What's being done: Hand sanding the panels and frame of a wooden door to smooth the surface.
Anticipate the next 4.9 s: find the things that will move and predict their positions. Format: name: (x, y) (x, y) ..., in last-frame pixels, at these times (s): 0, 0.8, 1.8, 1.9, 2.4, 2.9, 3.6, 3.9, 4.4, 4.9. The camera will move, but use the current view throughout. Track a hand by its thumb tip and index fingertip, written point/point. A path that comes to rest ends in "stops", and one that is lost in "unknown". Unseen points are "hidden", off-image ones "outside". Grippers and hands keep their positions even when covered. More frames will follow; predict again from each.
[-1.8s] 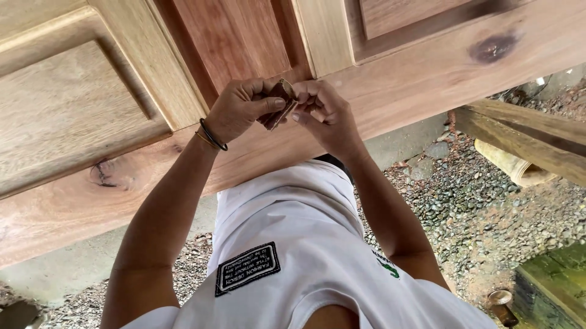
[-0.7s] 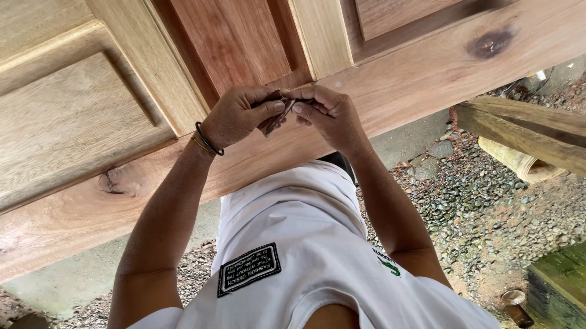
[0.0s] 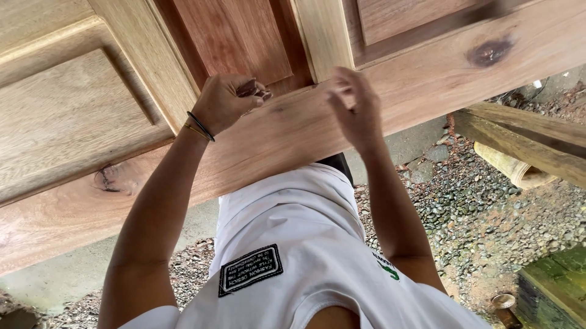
folded brown sandpaper: (255, 90) (281, 92) (305, 85) (269, 95) (276, 93) (309, 82) (320, 75) (302, 73) (305, 70) (315, 74)
left hand: (266, 105)/(265, 92) (287, 89)/(287, 95) (293, 86)/(290, 94) (270, 101)/(266, 102) (279, 89)/(274, 102) (299, 79)/(296, 92) (299, 75)/(301, 89) (307, 77)/(303, 84) (302, 75)/(303, 86) (301, 79)/(289, 89)
right hand: (324, 93)/(334, 70) (359, 86)/(367, 66) (358, 86)/(365, 70) stops

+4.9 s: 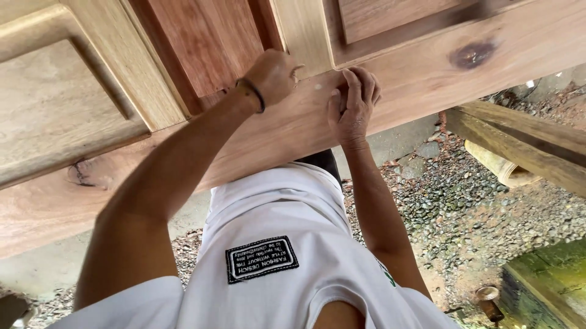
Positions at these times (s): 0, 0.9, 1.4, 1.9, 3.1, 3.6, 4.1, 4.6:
folded brown sandpaper: (296, 72) (292, 71) (289, 76) (268, 85) (287, 90) (247, 102) (211, 115) (208, 115)
left hand: (282, 77)/(269, 88) (286, 74)/(280, 86) (284, 79)/(275, 89) (269, 82)/(262, 92) (276, 87)/(275, 93) (246, 108)/(242, 105) (210, 118)/(204, 119) (197, 110)/(198, 123)

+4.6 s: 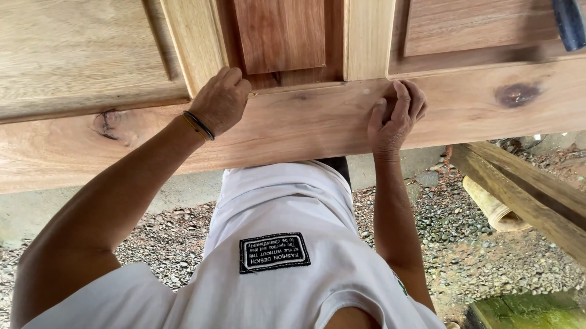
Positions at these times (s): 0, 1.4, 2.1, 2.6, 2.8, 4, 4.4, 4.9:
folded brown sandpaper: (251, 93) (268, 92) (318, 98) (318, 93) (251, 97) (232, 92) (282, 97) (260, 111)
left hand: (241, 86)/(239, 99) (270, 92)/(269, 95) (318, 92)/(314, 98) (310, 84)/(309, 93) (254, 90)/(250, 100) (230, 81)/(232, 87) (273, 98)/(272, 100) (290, 147)/(260, 96)
right hand: (385, 101)/(393, 84) (377, 103)/(393, 84) (379, 103)/(392, 84) (381, 103)/(390, 84) (380, 104)/(389, 84) (381, 106)/(390, 85) (377, 103)/(390, 84) (238, 114)/(243, 120)

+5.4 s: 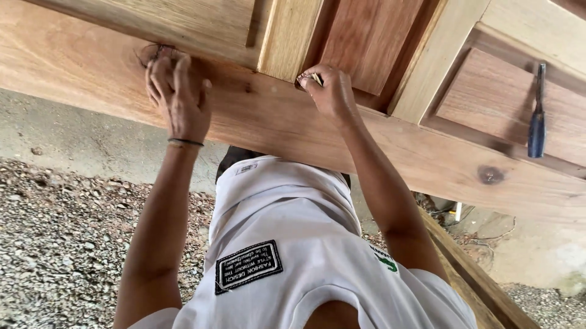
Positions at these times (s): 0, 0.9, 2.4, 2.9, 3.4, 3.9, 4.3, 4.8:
folded brown sandpaper: (310, 80) (309, 77) (300, 76) (308, 79) (301, 77) (303, 78) (305, 78) (324, 91)
left hand: (204, 80)/(193, 55) (201, 76)/(182, 55) (199, 76)/(178, 55) (198, 77)/(179, 56) (199, 77)/(178, 56) (198, 77)/(179, 57) (200, 80)/(180, 59) (294, 82)/(286, 76)
right hand: (304, 79)/(304, 76) (301, 79)/(299, 85) (301, 85)/(306, 87) (299, 80)/(298, 86) (297, 82)/(300, 89) (295, 80)/(298, 88) (296, 81)/(299, 86) (315, 81)/(314, 86)

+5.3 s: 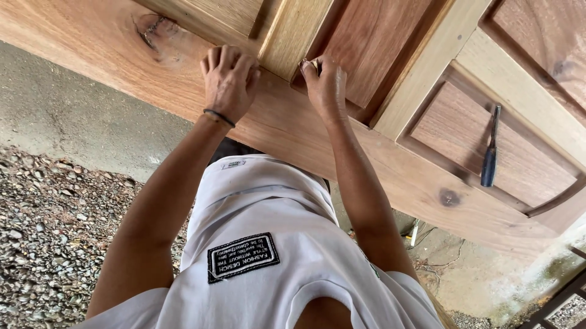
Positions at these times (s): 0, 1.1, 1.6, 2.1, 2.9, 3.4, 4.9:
folded brown sandpaper: (312, 66) (300, 78) (308, 61) (304, 69) (322, 34) (336, 5) hidden
right hand: (306, 63)/(310, 74) (302, 70)/(300, 78) (306, 61)/(306, 70) (306, 68)/(303, 69) (320, 34)/(318, 36) (333, 8)/(332, 15) outside

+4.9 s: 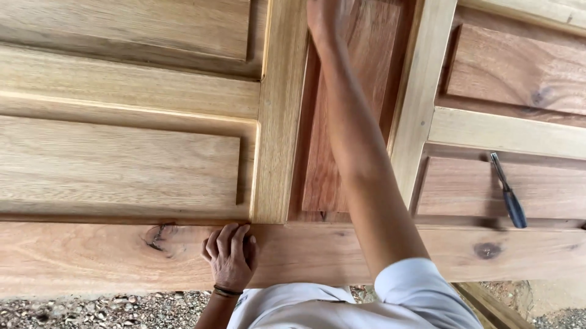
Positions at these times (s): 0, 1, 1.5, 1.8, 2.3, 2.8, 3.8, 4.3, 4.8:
folded brown sandpaper: hidden outside (307, 79) (290, 207) (290, 225) (294, 220) (282, 227) (311, 214) (306, 223)
left hand: (251, 237)/(246, 226) (251, 235)/(246, 225) (251, 236)/(246, 226) (249, 239)/(245, 228) (248, 241)/(244, 231) (248, 242)/(245, 233) (245, 243)/(241, 236) (223, 229)/(218, 230) (222, 244)/(213, 239)
right hand: (322, 0)/outside outside (312, 79)/(308, 71) (290, 206)/(288, 210) (288, 222)/(293, 224) (296, 225)/(299, 225) (280, 223)/(297, 221) (301, 217)/(300, 216) (301, 225)/(304, 229)

